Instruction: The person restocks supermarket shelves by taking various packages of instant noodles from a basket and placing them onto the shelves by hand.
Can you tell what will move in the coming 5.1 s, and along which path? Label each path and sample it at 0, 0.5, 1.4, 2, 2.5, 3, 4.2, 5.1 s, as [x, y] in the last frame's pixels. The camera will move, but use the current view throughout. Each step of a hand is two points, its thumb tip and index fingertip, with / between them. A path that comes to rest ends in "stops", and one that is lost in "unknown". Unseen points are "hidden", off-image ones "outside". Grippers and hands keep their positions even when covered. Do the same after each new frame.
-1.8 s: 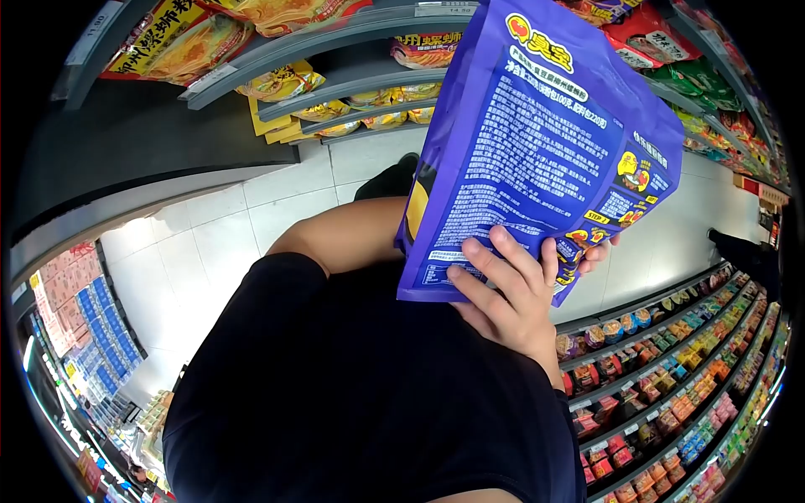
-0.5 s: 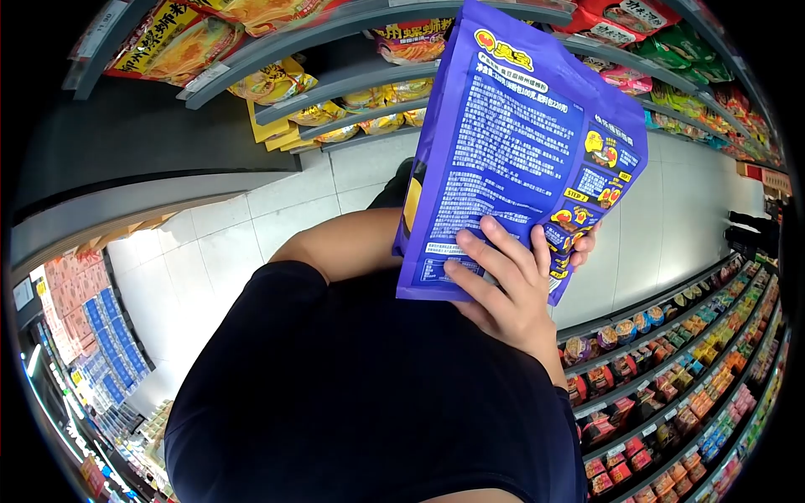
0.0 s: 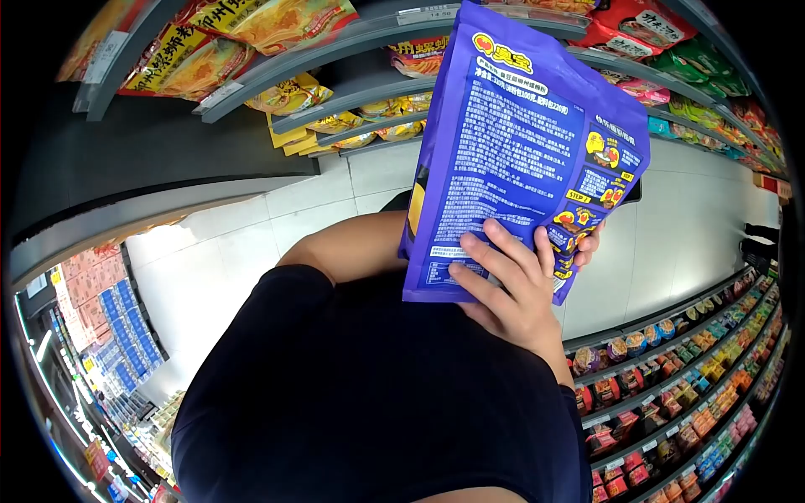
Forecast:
purple noodle bag: [519, 158] [530, 155] [532, 158] [533, 148] [525, 142] [524, 134] [535, 135] [532, 135]
right hand: [465, 298]/[456, 271] [465, 292]/[454, 267] [481, 287]/[472, 268] unknown

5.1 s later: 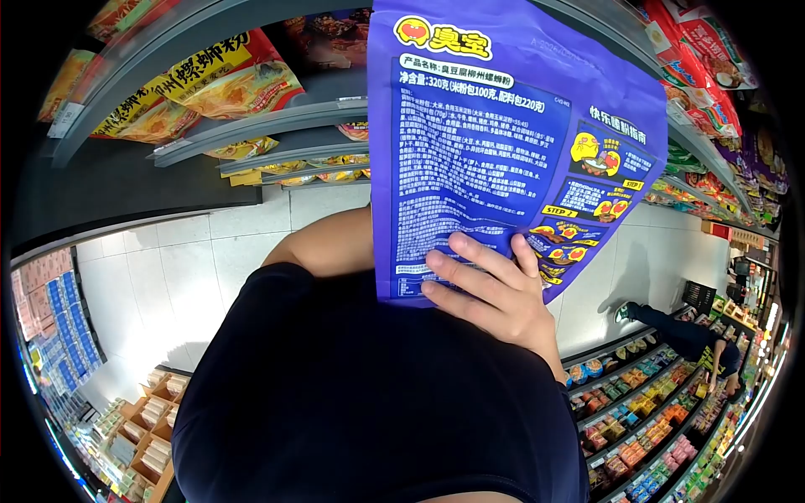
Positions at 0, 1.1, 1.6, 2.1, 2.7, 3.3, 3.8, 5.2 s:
left hand: [445, 160]/[496, 183] [424, 160]/[473, 177] [417, 157]/[465, 172] [408, 150]/[454, 165] [398, 147]/[442, 160] [392, 146]/[433, 159] [388, 145]/[426, 158] [377, 144]/[409, 155]
right hand: [451, 290]/[429, 284] [455, 300]/[432, 294] [454, 301]/[431, 293] [452, 302]/[432, 294] [450, 305]/[431, 297] [441, 309]/[429, 299] [439, 315]/[431, 303] unknown

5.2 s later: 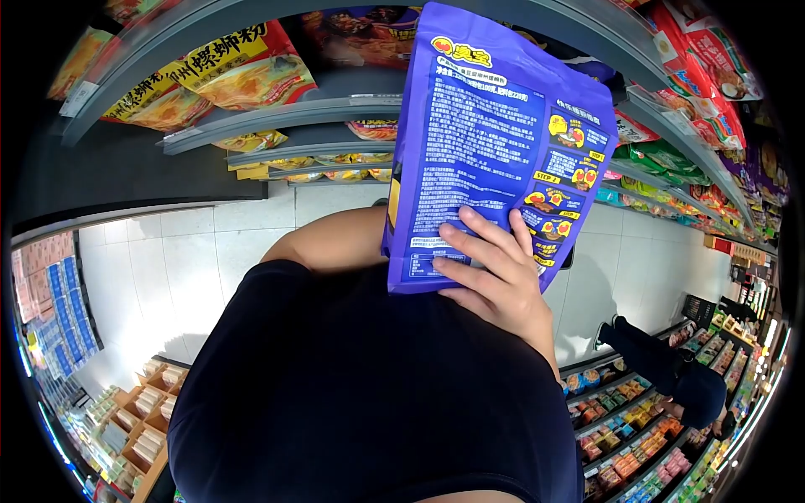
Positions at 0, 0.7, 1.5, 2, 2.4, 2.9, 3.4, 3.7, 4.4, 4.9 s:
purple noodle bag: [494, 151] [492, 154] [496, 157] [493, 154] [486, 154] [474, 146] [334, 151] [346, 88] [351, 49] [358, 55]
left hand: [390, 134]/[419, 147] [388, 132]/[415, 146] [392, 132]/[415, 146] [381, 136]/[402, 149] [375, 139]/[394, 151] [341, 147]/[365, 154] [298, 112]/[320, 119] [263, 91]/[275, 105] [305, 54]/[289, 40] [270, 81]/[270, 69]

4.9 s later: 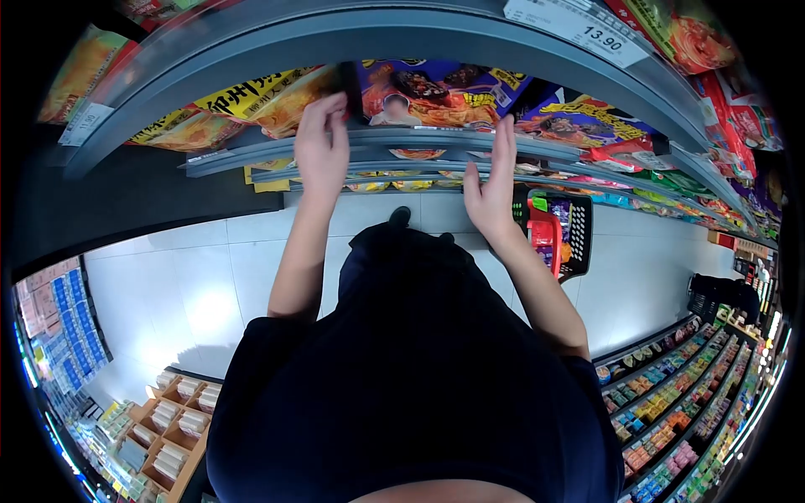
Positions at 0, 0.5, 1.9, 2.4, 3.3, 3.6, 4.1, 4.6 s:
yellow noodle bag: [186, 128] [186, 128] [185, 131] [188, 129] [162, 139] [159, 139] [170, 133] [184, 121]
left hand: [336, 114]/[337, 100] [281, 110]/[234, 101] [191, 128]/[140, 136] [188, 129]/[145, 130] [189, 142]/[174, 120] [185, 142]/[178, 121] [187, 143]/[179, 123] [251, 228]/[255, 225]
right hand: [475, 163]/[505, 120] [459, 200]/[464, 164] [548, 258]/[560, 252] [546, 263]/[559, 254] [290, 140]/[310, 89] [262, 120]/[309, 63] [261, 129]/[315, 89] [400, 289]/[413, 281]

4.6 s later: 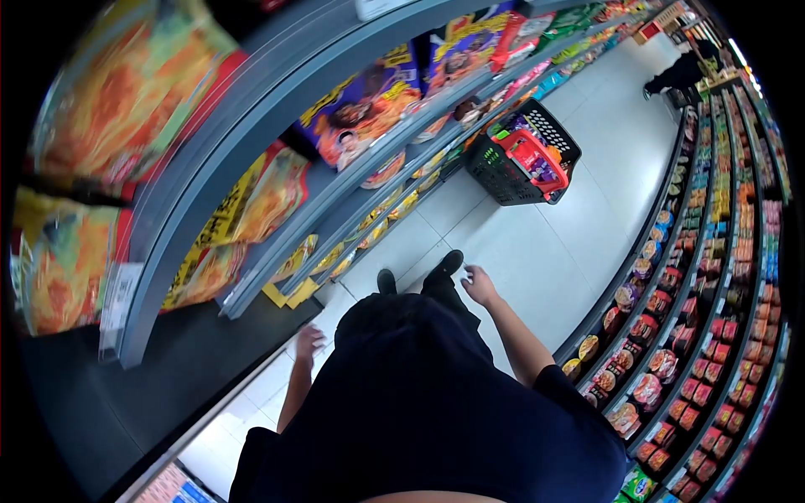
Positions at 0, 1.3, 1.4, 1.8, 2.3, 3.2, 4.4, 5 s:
black shopping basket with red handle: [525, 156] [546, 145] [547, 142] [546, 137] [557, 128] [568, 115] [652, 85] [652, 85]
red Indomie noodle multipack: [525, 151] [525, 151] [525, 151] [525, 151] [525, 151] [534, 144] [636, 50] [649, 21]
left hand: [311, 330]/[312, 326] [507, 124]/[511, 121] [521, 139]/[524, 138] [560, 151]/[553, 148] [564, 142]/[551, 142] [568, 130]/[564, 129] [616, 47]/[603, 47] [625, 6]/[625, 12]
right hand: [460, 279]/[465, 266] [557, 180]/[568, 165] [559, 177]/[569, 163] [552, 174]/[553, 174] [563, 164]/[563, 164] [535, 140]/[536, 140] [647, 40]/[640, 41] [658, 38]/[639, 14]

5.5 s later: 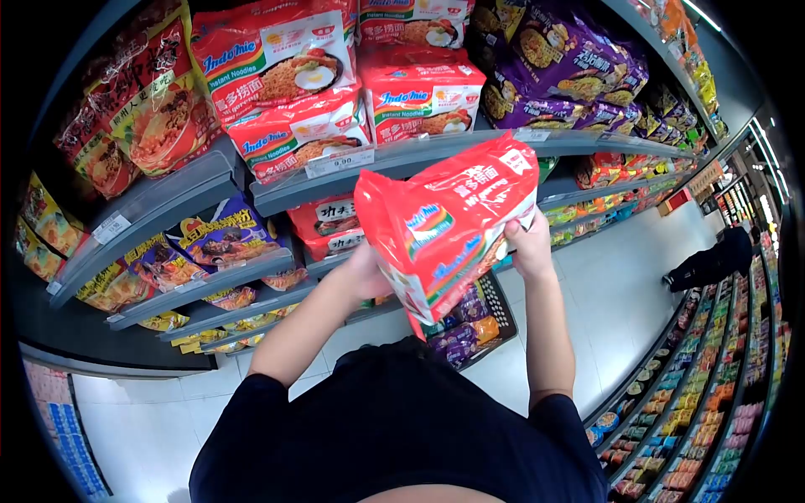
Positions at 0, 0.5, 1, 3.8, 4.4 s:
red Indomie noodle multipack: [450, 226] [468, 33] [438, 30] [427, 42] [427, 42]
left hand: [397, 206]/[435, 218] [426, 65]/[400, 2] [409, 61]/[391, 20] unknown
right hand: [508, 223]/[501, 193] [502, 46]/[513, 46] [465, 47]/[479, 41] unknown

